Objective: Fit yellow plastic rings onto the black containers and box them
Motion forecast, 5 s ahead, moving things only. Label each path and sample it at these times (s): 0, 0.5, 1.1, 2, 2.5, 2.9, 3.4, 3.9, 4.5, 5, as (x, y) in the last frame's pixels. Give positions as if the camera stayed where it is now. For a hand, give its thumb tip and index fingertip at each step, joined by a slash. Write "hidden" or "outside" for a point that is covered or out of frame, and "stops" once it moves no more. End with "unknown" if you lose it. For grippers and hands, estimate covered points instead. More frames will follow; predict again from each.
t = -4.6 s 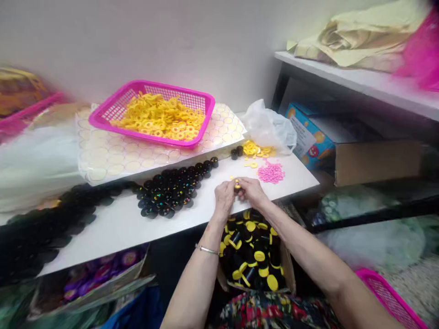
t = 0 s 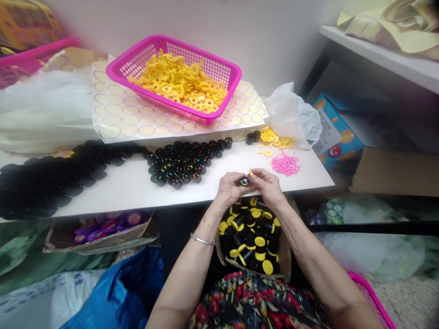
black container with yellow base: (244, 181) (244, 180) (238, 179) (245, 185) (239, 173) (237, 161) (239, 175) (255, 204) (279, 232) (276, 239)
yellow plastic ring: (250, 173) (249, 173) (239, 177) (246, 182) (239, 170) (237, 157) (240, 169) (259, 200) hidden hidden
left hand: (253, 188)/(249, 180) (252, 185)/(249, 178) (247, 186)/(241, 168) (247, 173)/(247, 177) (244, 162)/(237, 166) (239, 153)/(234, 160) (247, 177)/(243, 169) (265, 214)/(265, 194) (283, 247)/(288, 235) (270, 244)/(286, 241)
right hand: (251, 176)/(251, 173) (250, 176)/(250, 171) (243, 183)/(238, 176) (246, 171)/(245, 177) (242, 162)/(243, 168) (238, 153)/(241, 159) (242, 163)/(243, 169) (267, 189)/(256, 193) (288, 251)/(268, 225) (281, 259)/(267, 223)

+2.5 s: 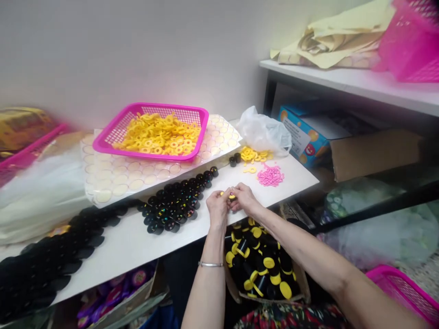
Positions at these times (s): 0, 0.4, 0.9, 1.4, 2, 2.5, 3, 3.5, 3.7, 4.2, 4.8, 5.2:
black container with yellow base: (230, 200) (226, 189) (230, 203) (249, 228) (279, 251) (279, 259) (274, 261) (257, 247) hidden hidden hidden hidden
yellow plastic ring: (230, 196) (225, 185) (229, 196) (251, 223) hidden hidden hidden hidden hidden hidden hidden hidden
black container with yellow base: (213, 172) (213, 172) (213, 172) (213, 172) (213, 172) (213, 172) (213, 172) (213, 172) (213, 172) (222, 178) (234, 186) (234, 189)
left hand: (231, 189)/(227, 193) (225, 181)/(224, 188) (237, 202)/(233, 195) (260, 236)/(255, 215) (287, 266)/(289, 251) (276, 265)/(289, 258) (274, 268)/(281, 257) (244, 248)/(243, 238) (223, 214)/(224, 209) (218, 172)/(221, 172) (237, 189)/(238, 185) (241, 192)/(235, 182)
right hand: (230, 189)/(233, 193) (224, 181)/(229, 186) (230, 191)/(232, 195) (254, 211)/(248, 216) (291, 269)/(267, 246) (287, 280)/(267, 244) (284, 279)/(264, 246) (255, 260)/(248, 238) (252, 255)/(240, 243) (277, 197)/(271, 194) (284, 175)/(282, 176) (291, 174)/(288, 177)

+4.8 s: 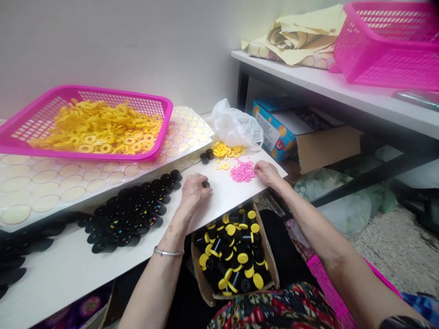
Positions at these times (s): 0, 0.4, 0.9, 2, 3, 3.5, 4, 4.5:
yellow plastic ring: (225, 166) (225, 166) (225, 166) (225, 166) (225, 166) (225, 166) (225, 165) (213, 176)
left hand: (208, 188)/(209, 184) (212, 191)/(207, 181) (212, 193)/(207, 184) (213, 193)/(210, 187) (213, 194)/(212, 192) (209, 195)/(211, 192) (211, 196)/(209, 189) (200, 199)/(200, 187)
right hand: (256, 170)/(254, 171) (262, 169)/(259, 171) (266, 176)/(264, 177) (264, 170)/(261, 171) (208, 188)/(207, 192) (206, 189)/(206, 194) (223, 168)/(223, 167) (211, 180)/(213, 175)

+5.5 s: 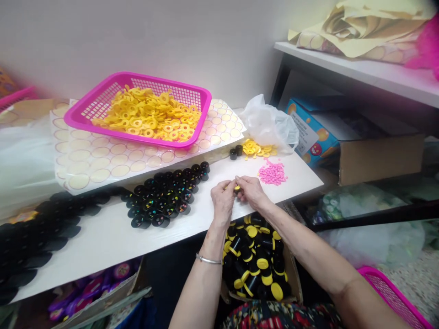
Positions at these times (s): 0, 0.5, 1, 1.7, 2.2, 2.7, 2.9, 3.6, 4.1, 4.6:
black container with yellow base: (236, 191) (233, 192) (253, 226) (269, 269) (238, 245) hidden hidden hidden hidden hidden
yellow plastic ring: (237, 187) (232, 187) (255, 221) hidden hidden hidden hidden hidden hidden hidden
black container with yellow base: hidden hidden hidden hidden hidden hidden (207, 165) (236, 192) stops
left hand: (236, 181)/(237, 184) (235, 181)/(229, 179) (262, 236)/(255, 218) (278, 286)/(281, 273) (228, 234)/(227, 227) (207, 176)/(210, 177) (206, 175)/(209, 176) (244, 199)/(238, 186) (237, 199)/(232, 196) (240, 201)/(233, 193)
right hand: (235, 177)/(235, 185) (234, 177)/(236, 183) (257, 203)/(254, 217) (281, 293)/(262, 271) (240, 247)/(239, 237) (242, 226)/(244, 231) (272, 177)/(267, 179) (287, 177)/(286, 180) (263, 190)/(259, 196) (260, 196)/(255, 196)

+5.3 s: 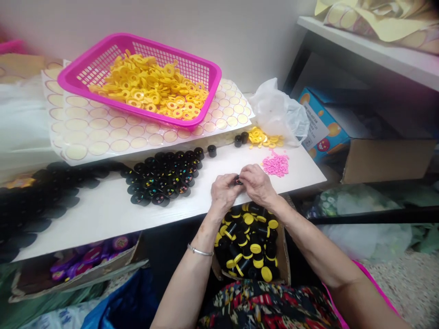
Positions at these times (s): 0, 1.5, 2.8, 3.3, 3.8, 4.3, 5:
black container with yellow base: (237, 180) (239, 181) (236, 182) (237, 183) (238, 182) (254, 215) (260, 244)
yellow plastic ring: hidden (248, 164) (238, 177) (238, 178) (238, 176) (255, 208) (263, 242)
left hand: (242, 185)/(241, 178) (235, 181)/(231, 172) (238, 173)/(234, 175) (238, 175)/(235, 176) (241, 180)/(236, 175) (256, 214)/(258, 202) (274, 259)/(276, 246)
right hand: (242, 177)/(237, 181) (250, 159)/(253, 165) (235, 183)/(237, 183) (234, 184)/(235, 179) (239, 176)/(240, 178) (255, 215)/(253, 202) (269, 250)/(259, 240)

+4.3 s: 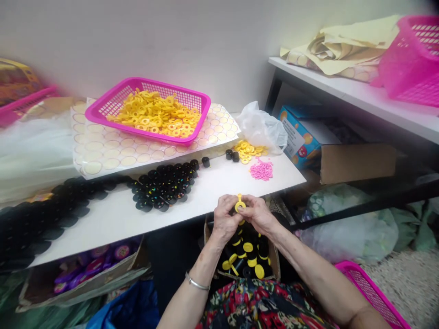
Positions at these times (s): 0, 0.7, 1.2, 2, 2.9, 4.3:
black container with yellow base: (239, 211) (244, 236) (247, 267) (238, 276) (231, 251) hidden
yellow plastic ring: (240, 206) (246, 233) hidden hidden hidden hidden
black round container: (235, 156) (235, 156) (235, 156) (235, 156) (235, 156) (232, 170)
left hand: (242, 211)/(242, 201) (257, 248)/(258, 236) (260, 279)/(258, 273) (247, 287)/(247, 279) (244, 259)/(238, 255) (229, 194)/(226, 188)
right hand: (238, 209)/(239, 201) (250, 238)/(244, 233) (250, 278)/(240, 261) (236, 290)/(232, 275) (229, 260)/(223, 252) (233, 175)/(234, 167)

